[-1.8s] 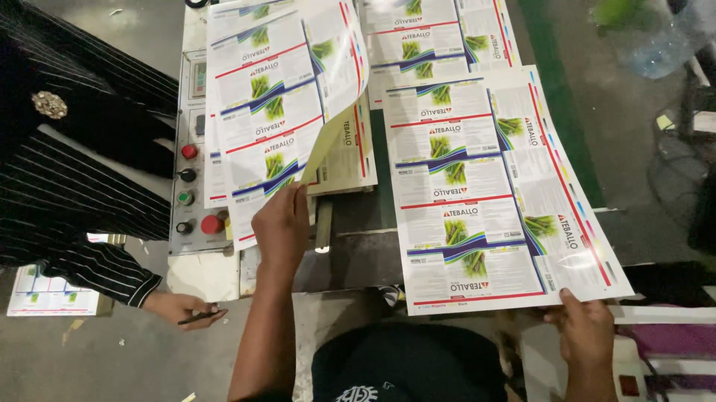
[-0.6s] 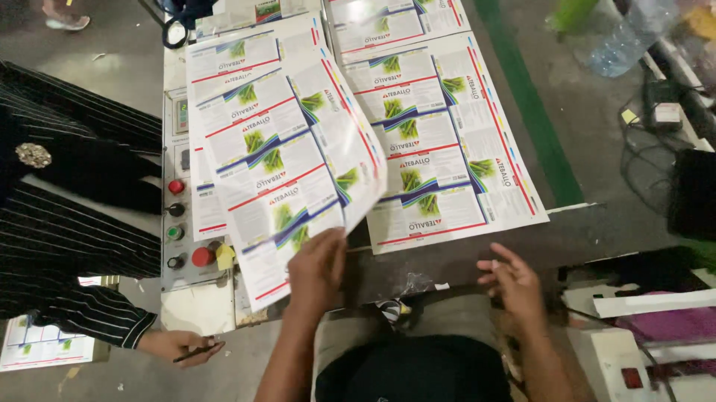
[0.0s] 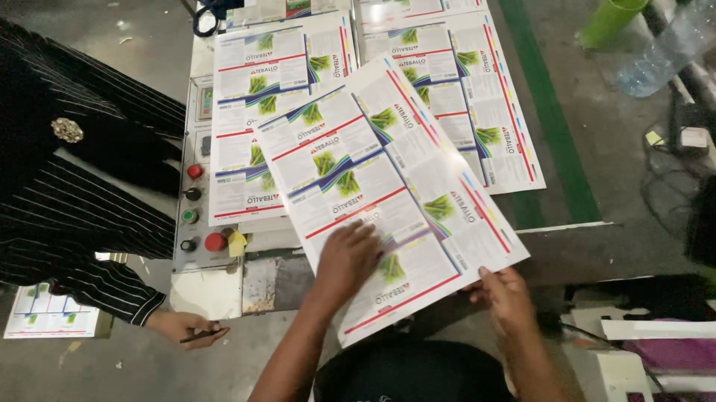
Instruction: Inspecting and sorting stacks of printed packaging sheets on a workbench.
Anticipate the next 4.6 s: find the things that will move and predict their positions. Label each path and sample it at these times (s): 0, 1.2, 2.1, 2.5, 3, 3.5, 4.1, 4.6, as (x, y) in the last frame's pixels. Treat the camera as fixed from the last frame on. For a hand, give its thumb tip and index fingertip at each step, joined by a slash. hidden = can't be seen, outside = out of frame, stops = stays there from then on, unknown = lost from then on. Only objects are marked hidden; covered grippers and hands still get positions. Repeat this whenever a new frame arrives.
printed TEBALLO label sheet: (378, 192) (488, 198) (452, 165) (455, 124) stops
printed TEBALLO label sheet: (280, 106) (290, 141) (291, 150) (305, 161) (361, 196) (454, 202) (484, 219) (466, 200)
printed TEBALLO label sheet: hidden hidden hidden (232, 70) (232, 70) (232, 70) (287, 136) (283, 143)
left hand: (374, 253)/(375, 240) (304, 210)/(302, 207) (308, 219)/(306, 212) (361, 241)/(360, 228) (403, 285)/(405, 263) (347, 227)/(333, 186) (304, 202)/(301, 195) (303, 214)/(304, 210)
right hand: (482, 270)/(476, 264) (583, 299)/(578, 292) (536, 252)/(533, 247) (530, 263)/(528, 250) (465, 262)/(458, 252) (562, 291)/(565, 273) (588, 322)/(592, 301) (564, 304)/(564, 287)

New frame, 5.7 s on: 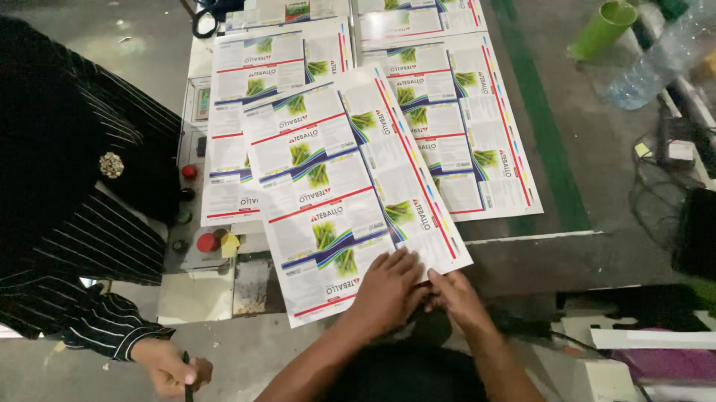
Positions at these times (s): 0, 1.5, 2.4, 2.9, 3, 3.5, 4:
printed TEBALLO label sheet: (345, 190) (473, 204) (442, 158) stops
printed TEBALLO label sheet: (274, 95) (291, 135) (290, 150) (343, 197) (348, 204) (459, 212) (486, 218)
printed TEBALLO label sheet: hidden hidden hidden (269, 89) (269, 89) (269, 89) (272, 131)
left hand: (421, 286)/(417, 267) (314, 193)/(311, 191) (324, 211)/(322, 204) (422, 285)/(416, 279) (417, 288)/(412, 282) (331, 239)/(315, 202) (293, 197)/(293, 192)
right hand: (434, 276)/(424, 269) (572, 319)/(570, 306) (554, 292)/(556, 279) (436, 267)/(423, 268) (436, 273)/(428, 268) (548, 297)/(543, 289) (568, 318)/(565, 308)

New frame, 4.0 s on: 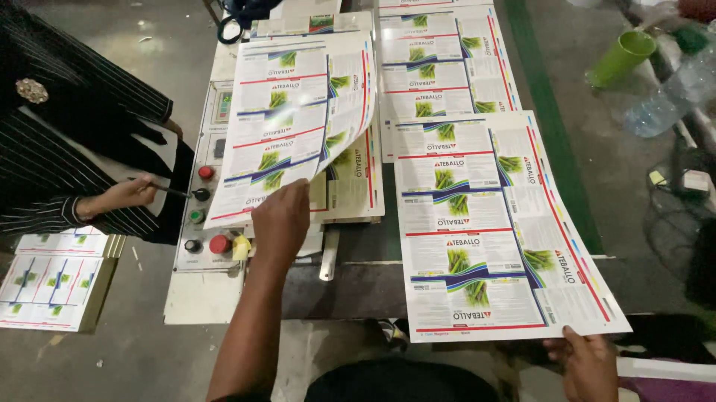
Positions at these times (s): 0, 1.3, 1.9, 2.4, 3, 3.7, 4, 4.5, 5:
printed TEBALLO label sheet: (492, 223) (465, 177) (432, 50) stops
printed TEBALLO label sheet: (293, 125) (306, 168) (383, 211) (471, 234) (497, 234) (482, 221) (472, 194) (437, 61) (437, 61)
printed TEBALLO label sheet: hidden hidden (304, 117) (304, 117) (306, 130) (314, 155) (307, 162) (326, 196) (418, 210)
left hand: (308, 190)/(307, 186) (325, 235)/(322, 230) (401, 277)/(400, 258) (350, 236)/(333, 203) (320, 203)/(318, 199) (324, 218)/(321, 212) (324, 220)/(321, 213) (418, 284)/(418, 269) (350, 227)/(351, 216)
right hand: (567, 329)/(564, 319) (537, 290)/(538, 276) (469, 294)/(459, 290) (569, 321)/(567, 310) (586, 335)/(584, 321) (555, 327)/(554, 317) (544, 288)/(543, 280) (467, 292)/(462, 277) (522, 292)/(520, 279)

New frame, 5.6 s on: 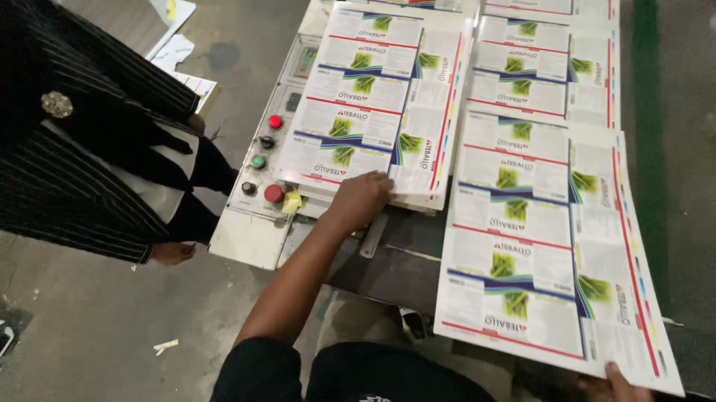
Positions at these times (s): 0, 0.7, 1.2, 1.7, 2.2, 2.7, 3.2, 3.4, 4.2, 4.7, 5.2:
printed TEBALLO label sheet: (548, 240) (592, 252) (591, 224) (623, 62) stops
printed TEBALLO label sheet: (375, 98) (447, 150) (432, 148) (480, 153) (490, 202) (570, 241) (582, 251) (589, 249) (572, 211) (659, 86) (659, 86)
printed TEBALLO label sheet: hidden (406, 31) (406, 31) (406, 31) (406, 31) (406, 31) (391, 95) (398, 111) (388, 146) (460, 185) (512, 229)
left hand: (393, 196)/(385, 186) (383, 210)/(384, 202) (386, 215)/(386, 208) (412, 233)/(416, 219) (450, 278)/(453, 253) (397, 205)/(389, 170) (394, 159)/(390, 155) (396, 187)/(396, 180) (396, 212)/(397, 205) (471, 295)/(479, 278) (399, 204)/(399, 183)
right hand: (608, 364)/(614, 339) (609, 376)/(615, 363) (585, 342)/(590, 330) (576, 335)/(577, 321) (500, 302)/(493, 296) (621, 366)/(627, 350) (619, 385)/(626, 366) (617, 385)/(621, 370) (576, 327)/(573, 320) (492, 312)/(483, 298) (576, 338)/(572, 326)

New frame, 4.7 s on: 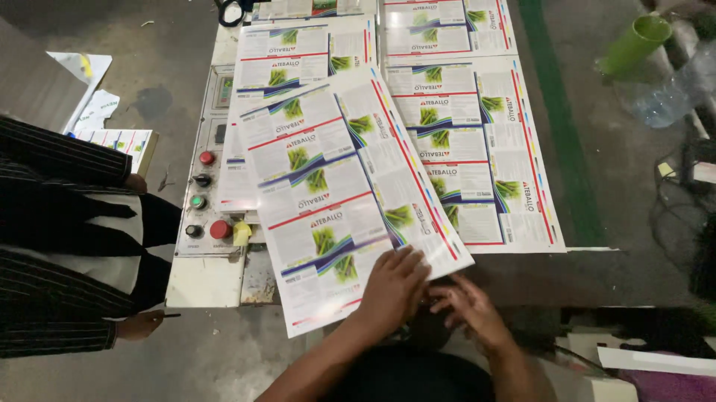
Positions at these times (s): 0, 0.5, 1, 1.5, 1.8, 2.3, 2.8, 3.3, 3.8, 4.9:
printed TEBALLO label sheet: (345, 195) (425, 216) (494, 228) (488, 226) (483, 226) (471, 206) (462, 147) stops
printed TEBALLO label sheet: (293, 76) (293, 76) (292, 117) (300, 129) (304, 139) (303, 154) (306, 179) (384, 201) (478, 213) (483, 213)
printed TEBALLO label sheet: hidden hidden hidden hidden hidden hidden (266, 56) (266, 56) (287, 118) (287, 155)
left hand: (423, 284)/(426, 266) (339, 216)/(334, 196) (317, 203)/(321, 200) (327, 179)/(324, 181) (301, 172)/(297, 169) (290, 205)/(288, 201) (358, 250)/(357, 240) (389, 258)/(388, 245) (319, 216)/(320, 200) (313, 217)/(309, 212)
right hand: (454, 292)/(444, 281) (534, 294)/(529, 283) (590, 331)/(591, 312) (583, 333)/(583, 318) (585, 338)/(583, 323) (554, 301)/(552, 288) (524, 284)/(530, 268) (471, 286)/(462, 279) (573, 309)/(566, 300) (563, 323)/(557, 315)

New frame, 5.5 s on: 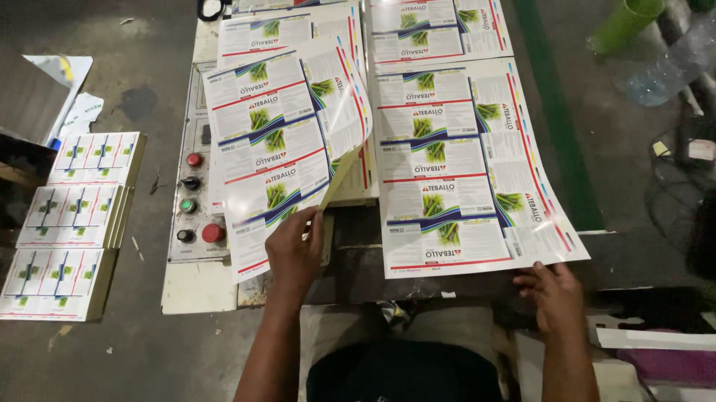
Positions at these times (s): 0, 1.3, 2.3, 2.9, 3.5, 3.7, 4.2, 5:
printed TEBALLO label sheet: (464, 165) (442, 51) (442, 51) (442, 51) (442, 51) (442, 51) (442, 51) hidden
printed TEBALLO label sheet: (286, 154) (480, 210) (488, 207) (465, 167) (458, 117) stops
printed TEBALLO label sheet: (282, 36) (282, 36) (292, 140) (286, 159) (354, 196) (389, 198) (466, 209) (500, 215)
left hand: (319, 215)/(316, 210) (346, 215)/(323, 181) (314, 207)/(311, 203) (322, 214)/(321, 207) (458, 310)/(454, 279) (468, 332)/(465, 296) (515, 339)/(511, 304) (436, 258)/(437, 241)
right hand: (537, 266)/(535, 256) (567, 299)/(561, 287) (567, 314)/(561, 303) (534, 271)/(529, 264) (459, 268)/(449, 259) (493, 268)/(488, 259) (567, 294)/(563, 284) (596, 313)/(596, 299)

